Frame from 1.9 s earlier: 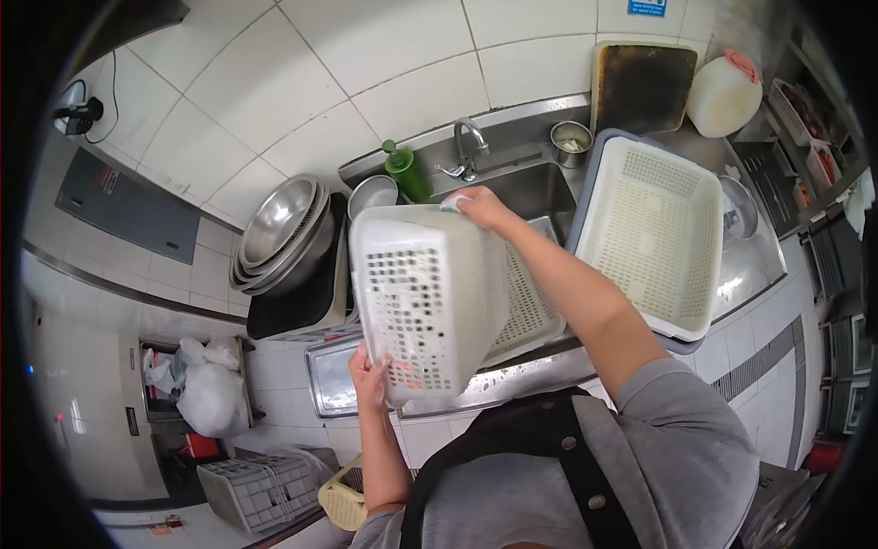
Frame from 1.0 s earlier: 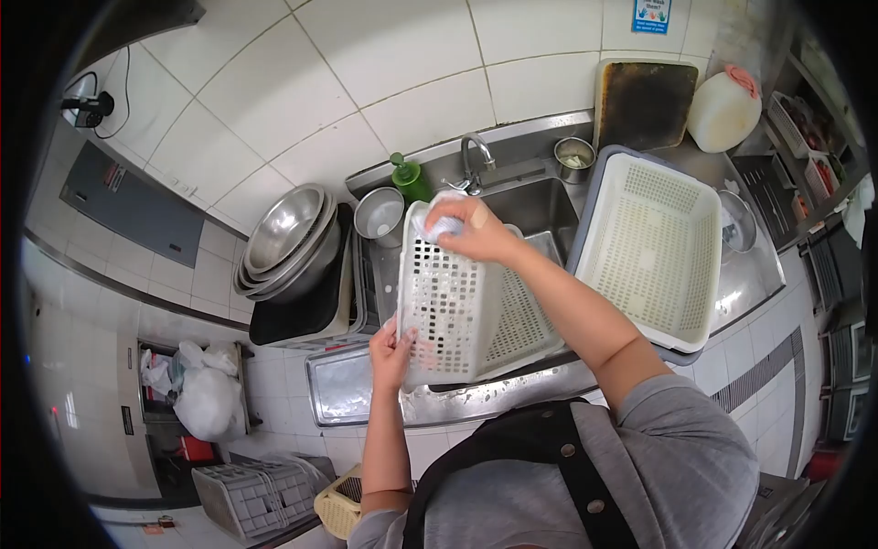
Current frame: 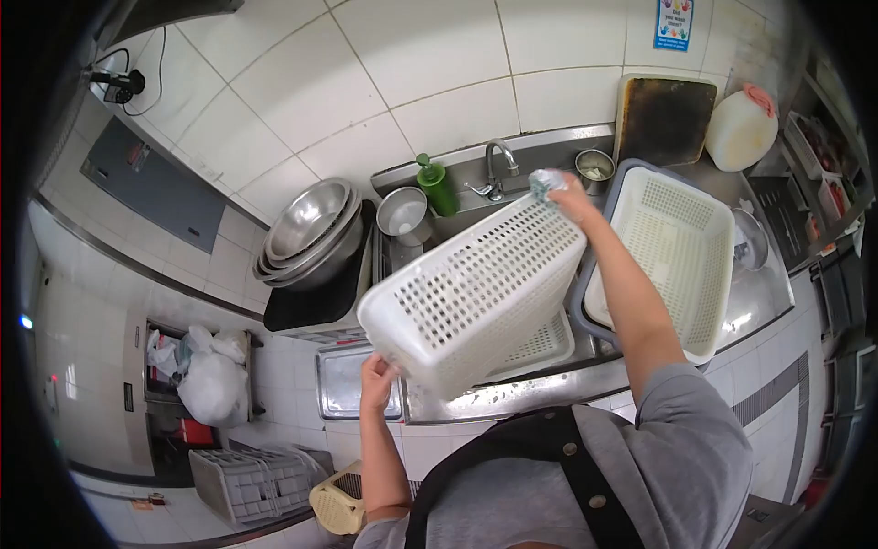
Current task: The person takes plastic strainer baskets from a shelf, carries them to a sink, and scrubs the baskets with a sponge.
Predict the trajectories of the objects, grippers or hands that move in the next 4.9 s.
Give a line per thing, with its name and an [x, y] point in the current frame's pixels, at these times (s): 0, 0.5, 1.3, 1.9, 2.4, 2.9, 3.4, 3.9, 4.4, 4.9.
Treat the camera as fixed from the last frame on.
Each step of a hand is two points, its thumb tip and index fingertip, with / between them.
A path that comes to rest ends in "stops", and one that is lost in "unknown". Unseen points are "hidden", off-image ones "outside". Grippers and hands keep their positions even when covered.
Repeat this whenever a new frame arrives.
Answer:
white plastic strainer basket: [473, 291] [489, 290] [485, 286] [472, 278] [472, 291] [481, 297] [458, 271] [494, 291] [534, 289] [534, 289]
soapy blue-green sponge cloth: [547, 184] [476, 199] [495, 223] [524, 196] [437, 252] [457, 268] [497, 294] [547, 355] [659, 324] [750, 235]
left hand: [399, 368]/[396, 350] [448, 271]/[454, 278] [417, 301]/[434, 304] [384, 323]/[396, 308] [390, 300]/[400, 304] [390, 310]/[406, 309] [408, 304]/[421, 306] [533, 336]/[529, 321] [539, 330]/[531, 326] [607, 259]/[597, 245]
right hand: [541, 196]/[537, 177] [493, 205]/[485, 185] [501, 232]/[488, 225] [514, 197]/[512, 197] [422, 278]/[428, 250] [465, 275]/[464, 253] [495, 297]/[516, 279] [553, 340]/[543, 339] [658, 329]/[661, 312] [752, 233]/[763, 229]

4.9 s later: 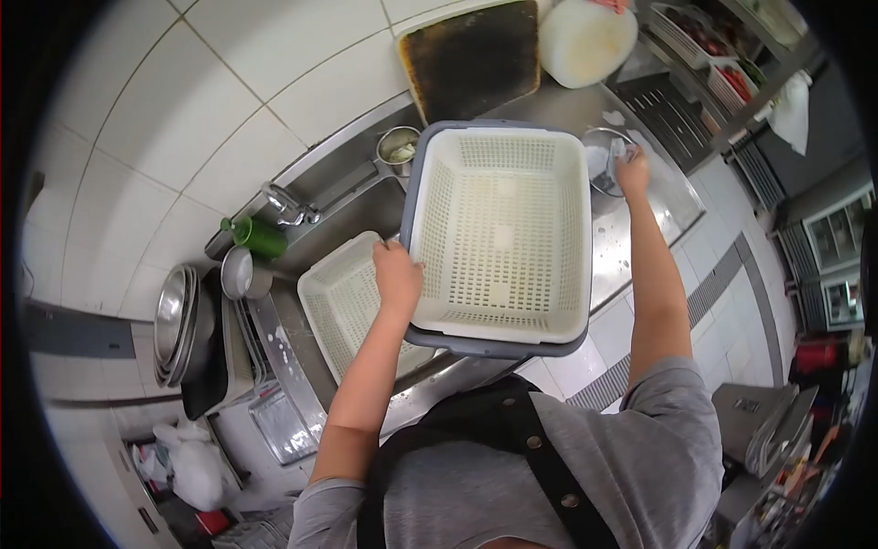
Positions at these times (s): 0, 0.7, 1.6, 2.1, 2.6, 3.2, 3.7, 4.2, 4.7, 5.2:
white plastic strainer basket: [502, 233] [499, 234] [508, 189] [434, 160] [387, 255] [311, 369] [323, 359] [317, 366] [324, 361] [325, 361]
soapy blue-green sponge cloth: [616, 158] [596, 152] hidden hidden [597, 166] [604, 140] [333, 314] [318, 383] [293, 356] [311, 352]
left hand: [415, 261]/[398, 250] [419, 251]/[407, 240] [419, 266]/[407, 248] [394, 291]/[369, 259] [315, 352]/[331, 332] [300, 456]/[301, 437] [291, 421]/[286, 409] [276, 404]/[267, 396] stops
right hand: [619, 155]/[634, 145] [591, 158]/[591, 149] [598, 125]/[598, 117] [565, 142]/[559, 140] [598, 179]/[593, 165] [597, 149]/[597, 136] [334, 313]/[325, 293] [328, 386]/[321, 372] [302, 364]/[304, 360] [320, 353]/[310, 348]

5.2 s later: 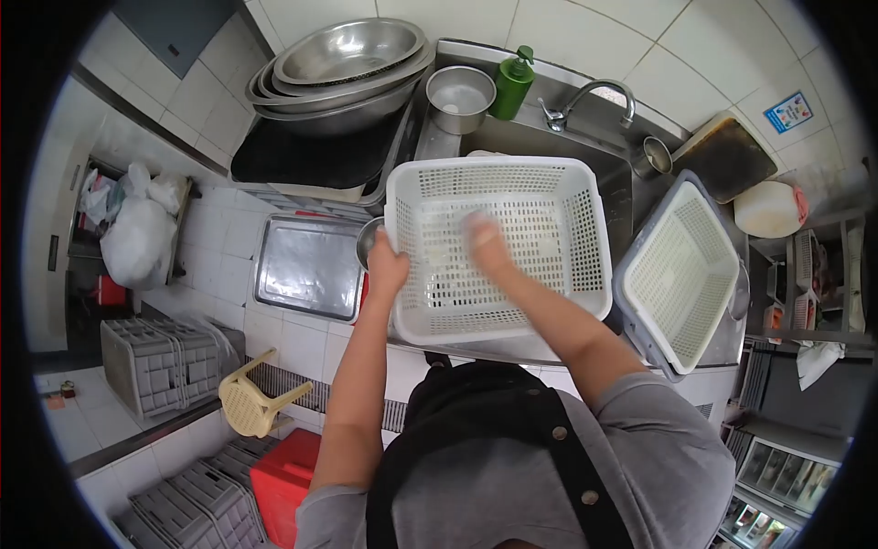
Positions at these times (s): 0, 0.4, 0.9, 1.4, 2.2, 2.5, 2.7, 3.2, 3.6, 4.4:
white plastic strainer basket: [497, 247] [493, 249] [493, 245] [494, 248] [497, 241] [496, 244] [493, 244] [491, 251] [493, 257] [486, 265]
soapy blue-green sponge cloth: [475, 225] [425, 242] [426, 276] [432, 302] [416, 302] [426, 304] [479, 291] [483, 297] [464, 317] [546, 300]
right hand: [485, 234]/[478, 222] [428, 266]/[426, 264] [430, 291]/[424, 283] [443, 304]/[430, 297] [416, 302]/[418, 290] [431, 302]/[428, 295] [484, 294]/[479, 292] [492, 305]/[487, 298] [481, 327]/[473, 317] [548, 303]/[546, 299]

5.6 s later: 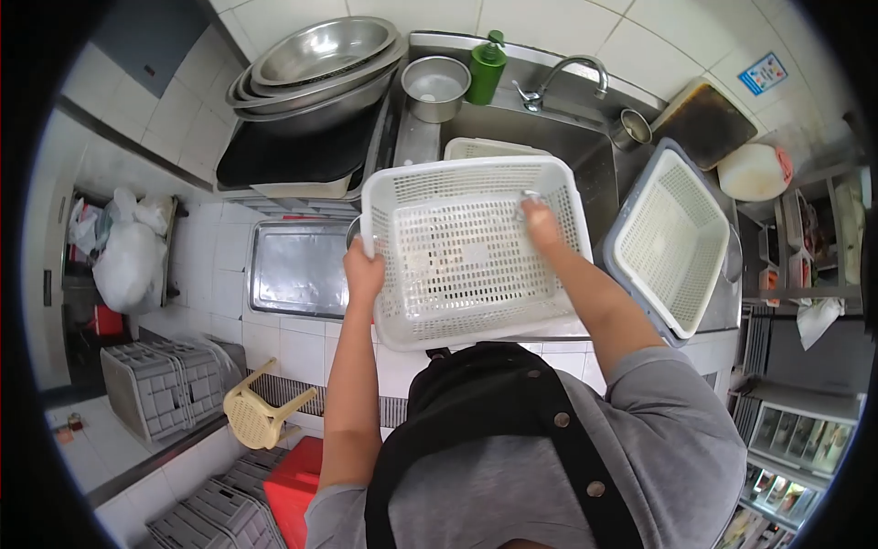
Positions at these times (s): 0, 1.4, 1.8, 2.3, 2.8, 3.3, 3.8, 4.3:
white plastic strainer basket: [475, 251] [481, 247] [478, 252] [478, 252] [477, 252] [481, 237] [512, 202] [515, 186]
soapy blue-green sponge cloth: [528, 206] [498, 151] [429, 162] [571, 229] [420, 326] [527, 286] [603, 112] [601, 124]
left hand: [377, 251]/[370, 239] [382, 256]/[373, 246] [378, 256]/[370, 243] [376, 252]/[373, 238] [375, 252]/[371, 236] [367, 231]/[375, 230] [359, 222]/[384, 221] [388, 197]/[416, 189]
right hand: [517, 213]/[514, 209] [479, 159]/[485, 147] [440, 178]/[422, 161] [580, 250]/[567, 239] [430, 332]/[416, 320] [535, 308]/[514, 293] [586, 127]/[597, 108] [581, 137]/[575, 123]

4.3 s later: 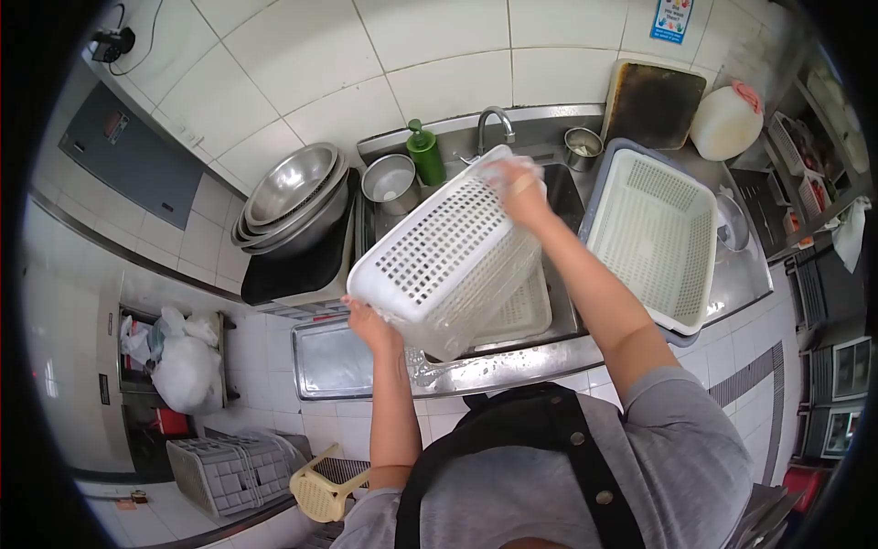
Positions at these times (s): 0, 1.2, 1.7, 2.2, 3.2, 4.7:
white plastic strainer basket: [450, 255] [461, 298] [446, 286] [434, 305] [424, 279] [472, 271]
soapy blue-green sponge cloth: [499, 172] [432, 232] [456, 211] [455, 253] [537, 252] [758, 245]
left hand: [347, 295]/[373, 282] [407, 247]/[428, 254] [400, 248]/[420, 259] [357, 284]/[379, 275] [342, 285]/[363, 270] [537, 282]/[528, 288]
right hand: [485, 192]/[475, 183] [437, 254]/[425, 230] [460, 243]/[451, 220] [467, 267]/[456, 247] [531, 258]/[541, 250] [757, 246]/[759, 242]

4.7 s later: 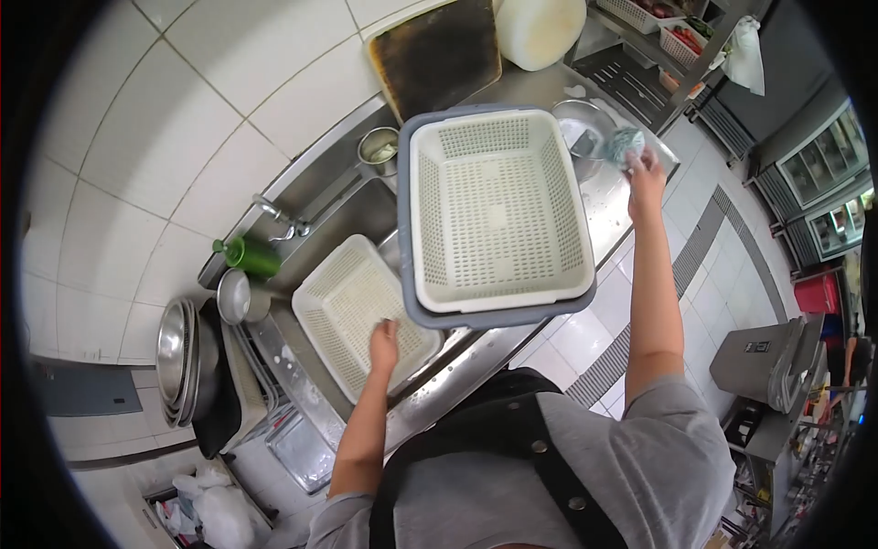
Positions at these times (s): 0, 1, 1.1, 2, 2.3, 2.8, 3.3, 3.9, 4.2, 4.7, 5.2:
white plastic strainer basket: [499, 210] [499, 210] [499, 210] [491, 209] [489, 210] [485, 196] [460, 233] [337, 389] [342, 386] [329, 378] [329, 371]
soapy blue-green sponge cloth: [624, 148] [570, 134] [572, 126] [536, 124] [535, 127] [539, 127] [563, 159] [369, 334] [331, 369] [307, 374] [287, 355]
left hand: [397, 320]/[395, 327] [423, 231]/[414, 221] [426, 233]/[420, 226] [464, 312]/[469, 301] [471, 307]/[481, 288] [423, 257]/[407, 227] [313, 320]/[335, 281] [293, 458]/[282, 431] [316, 463]/[302, 445] [310, 455]/[293, 452] [307, 447]/[296, 446]
right hand: [622, 152]/[624, 143] [563, 139]/[568, 127] [567, 129]/[576, 118] [531, 122]/[537, 104] [528, 121]/[536, 106] [533, 120]/[536, 117] [562, 152]/[578, 132] [365, 332]/[383, 306] [337, 378]/[328, 354] [313, 381]/[303, 372] [298, 366]/[288, 361]

